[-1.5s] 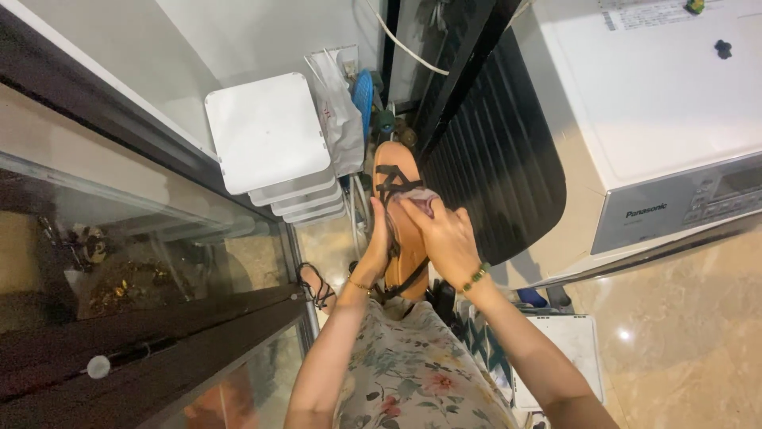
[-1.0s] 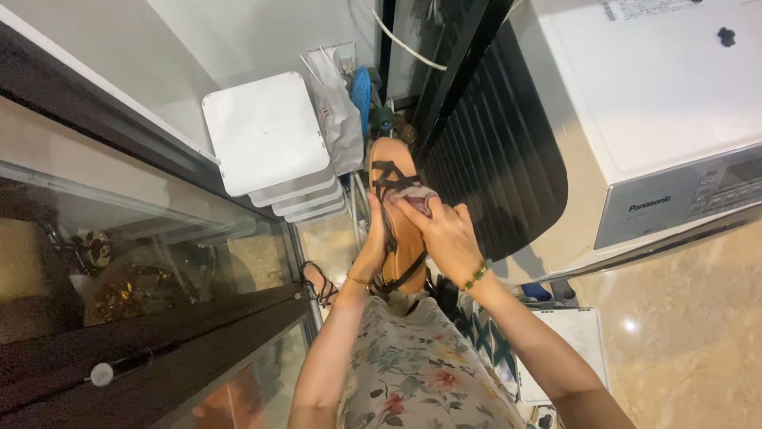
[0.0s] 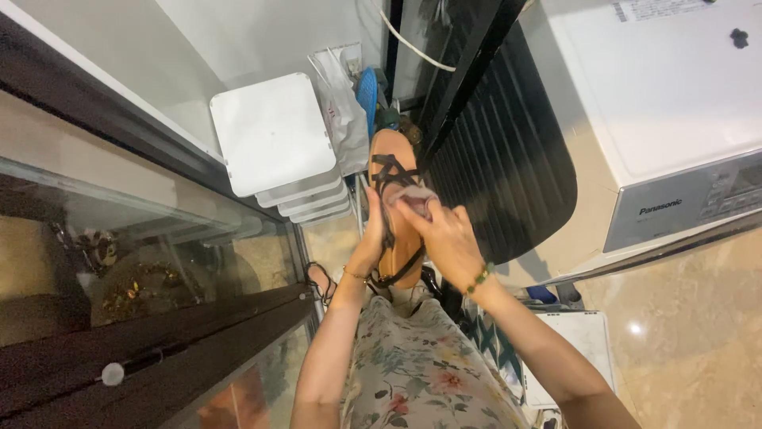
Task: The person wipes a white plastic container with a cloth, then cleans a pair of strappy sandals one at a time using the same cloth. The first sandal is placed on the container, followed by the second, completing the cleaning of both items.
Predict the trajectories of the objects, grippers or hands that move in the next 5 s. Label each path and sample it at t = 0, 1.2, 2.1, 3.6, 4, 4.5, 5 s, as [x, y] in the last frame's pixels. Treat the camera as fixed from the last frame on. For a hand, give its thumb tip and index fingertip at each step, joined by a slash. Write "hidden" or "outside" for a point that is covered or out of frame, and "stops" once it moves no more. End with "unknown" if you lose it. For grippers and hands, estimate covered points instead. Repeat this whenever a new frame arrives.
tan sandal with black straps: [395, 211] [407, 240] [412, 244] [390, 205] [395, 207] [396, 217] [387, 211]
maroon and pale patterned cloth: [413, 200] [475, 194] [441, 199] [392, 225] [396, 224] [403, 204] [397, 199]
left hand: [372, 176]/[385, 173] [393, 199]/[401, 210] [407, 193]/[419, 202] [356, 196]/[387, 205] [395, 221]/[403, 218] [383, 192]/[390, 187] [369, 192]/[393, 204]
right hand: [423, 221]/[400, 200] [486, 186]/[459, 163] [454, 195]/[432, 188] [407, 236]/[399, 222] [404, 250]/[391, 221] [415, 215]/[414, 220] [403, 210]/[404, 215]

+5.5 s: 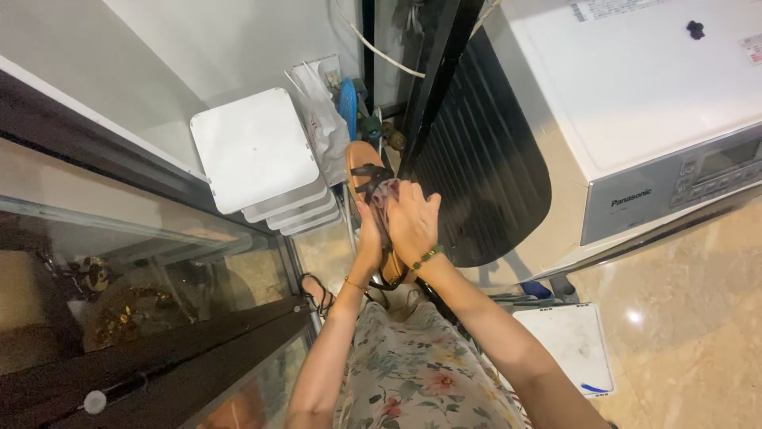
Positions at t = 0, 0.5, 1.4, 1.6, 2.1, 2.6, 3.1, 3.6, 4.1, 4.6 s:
tan sandal with black straps: [376, 213] [365, 204] [349, 183] [341, 178] [341, 174] [353, 180] [385, 198] [390, 201] [401, 228] [407, 239]
maroon and pale patterned cloth: [383, 197] [379, 220] [370, 224] [385, 241] [443, 222] [394, 253] [405, 208] [408, 199] [445, 221] [421, 156]
left hand: [357, 198]/[376, 192] [333, 191]/[358, 183] [318, 188]/[325, 174] [301, 173]/[321, 163] [307, 179]/[336, 165] [313, 189]/[334, 177] [347, 181]/[382, 187] [375, 177]/[407, 191] [371, 196]/[395, 192] [387, 205]/[400, 207]
right hand: [391, 203]/[394, 212] [399, 234]/[392, 226] [389, 239]/[376, 235] [409, 237]/[399, 241] [450, 231]/[452, 226] [399, 267]/[401, 267] [383, 268]/[396, 242] [381, 267]/[398, 238] [443, 234]/[443, 239] [432, 179]/[425, 175]

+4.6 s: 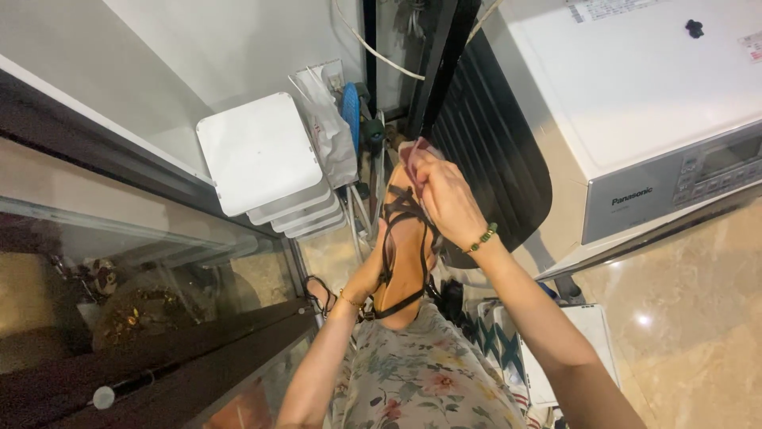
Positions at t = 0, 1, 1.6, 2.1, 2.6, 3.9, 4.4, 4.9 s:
tan sandal with black straps: [405, 242] [395, 236] [398, 241] [400, 231] [388, 214] [331, 208] [333, 217] [373, 246]
maroon and pale patterned cloth: [417, 160] [420, 222] [414, 204] [421, 216] [448, 240] [379, 280] [427, 233] [378, 185]
left hand: [384, 209]/[398, 210] [367, 199]/[390, 201] [383, 196]/[395, 193] [386, 191]/[398, 189] [361, 183]/[390, 196] [306, 193]/[335, 200] [313, 209]/[344, 209] [344, 232]/[359, 216]
right hand: [428, 182]/[421, 179] [425, 233]/[416, 231] [421, 220]/[417, 224] [426, 235]/[433, 240] [479, 230]/[487, 227] [392, 266]/[395, 234] [439, 214]/[436, 213] [391, 201]/[374, 173]

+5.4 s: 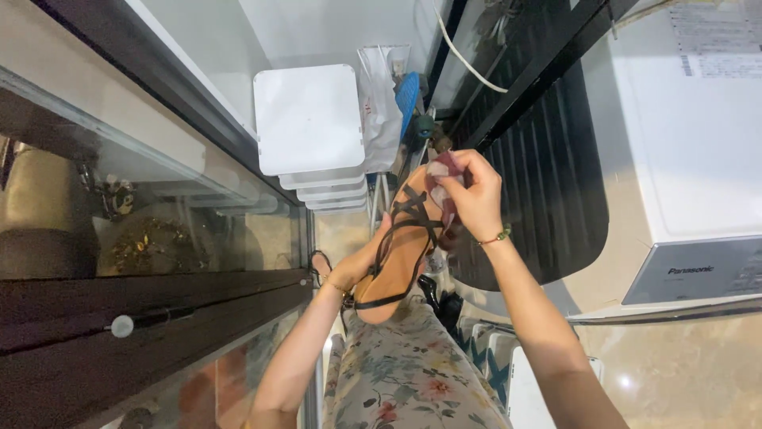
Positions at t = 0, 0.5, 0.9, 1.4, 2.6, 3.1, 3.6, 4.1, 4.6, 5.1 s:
tan sandal with black straps: [401, 247] [397, 264] [401, 262] [405, 253] [400, 220] [365, 207] [345, 178] [342, 158] [344, 118] [353, 117]
maroon and pale patterned cloth: [443, 185] [461, 220] [453, 206] [480, 187] [413, 211] [423, 278] [373, 260] [364, 260] [355, 185] [359, 193]
left hand: [380, 232]/[397, 214] [410, 222]/[416, 225] [423, 217]/[423, 221] [390, 232]/[416, 219] [377, 177]/[394, 189] [329, 186]/[358, 192] [313, 168]/[348, 167] [299, 149]/[331, 149] [297, 215]/[302, 207] [321, 191]/[333, 191]
right hand: [433, 178]/[449, 176] [455, 217]/[434, 195] [452, 213]/[451, 198] [502, 176]/[510, 167] [417, 245]/[419, 238] [428, 272]/[407, 260] [354, 230]/[358, 249] [366, 200]/[366, 209] [349, 155]/[362, 162] [363, 155]/[369, 164]

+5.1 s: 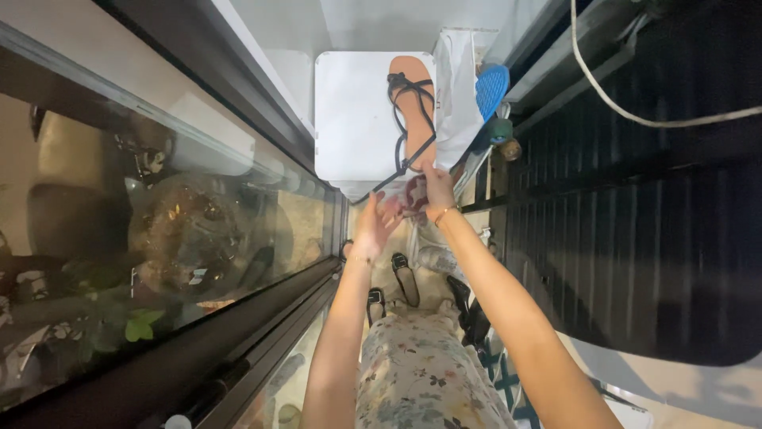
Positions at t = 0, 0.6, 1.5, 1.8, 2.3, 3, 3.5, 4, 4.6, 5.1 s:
tan sandal with black straps: [416, 114] [403, 106] [393, 115] [390, 113] [390, 109] [392, 103] [411, 116] stops
maroon and pale patterned cloth: [408, 200] [442, 263] [464, 302] [462, 311] [467, 307] [459, 303] [461, 299] [453, 249] [436, 264] [441, 270]
left hand: [370, 192]/[380, 192] [371, 180]/[383, 186] [364, 166]/[378, 164] [344, 141]/[360, 143] [361, 112]/[370, 109] [371, 107]/[362, 96] [410, 218]/[400, 196] [423, 266]/[424, 266] [431, 263]/[424, 260] [413, 267]/[415, 268]
right hand: [421, 161]/[423, 169] [459, 247]/[464, 254] [477, 288]/[472, 286] [476, 291]/[471, 292] [478, 293]/[473, 291] [471, 294]/[466, 294] [487, 279]/[472, 279] [510, 239]/[480, 227] [436, 281]/[447, 249] [442, 273]/[444, 264]

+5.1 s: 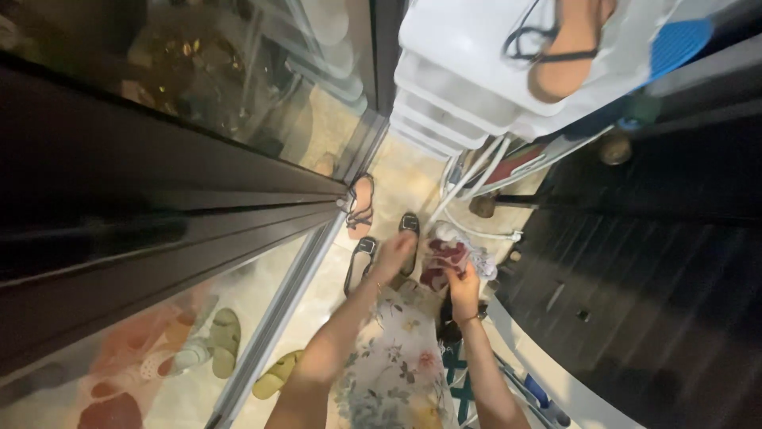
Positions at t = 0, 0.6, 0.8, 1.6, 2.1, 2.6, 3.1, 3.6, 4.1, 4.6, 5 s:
tan sandal with black straps: [361, 206] [361, 206] [362, 213] [372, 225] [392, 227] [492, 317] [520, 366] [517, 358] [531, 362] [526, 379] [533, 419]
maroon and pale patterned cloth: [444, 262] [461, 257] [461, 258] [450, 271] [469, 309] [507, 394] outside [595, 422] [733, 370] [739, 413] [644, 422]
left hand: [414, 244]/[415, 246] [368, 232]/[362, 221] [369, 231]/[363, 215] [379, 217]/[379, 211] [402, 221]/[395, 219] [458, 304]/[446, 300] [474, 272]/[479, 275] [507, 287]/[514, 347] [574, 327]/[534, 330] [558, 338]/[546, 365] [611, 403]/[556, 413]
right hand: [443, 266]/[450, 258] [466, 260]/[469, 256] [467, 260]/[469, 253] [455, 273]/[479, 253] [480, 301]/[482, 285] [565, 373]/[534, 387] [641, 416]/[598, 419] [686, 395]/[644, 354] [646, 386]/[696, 356] outside outside/[661, 369]

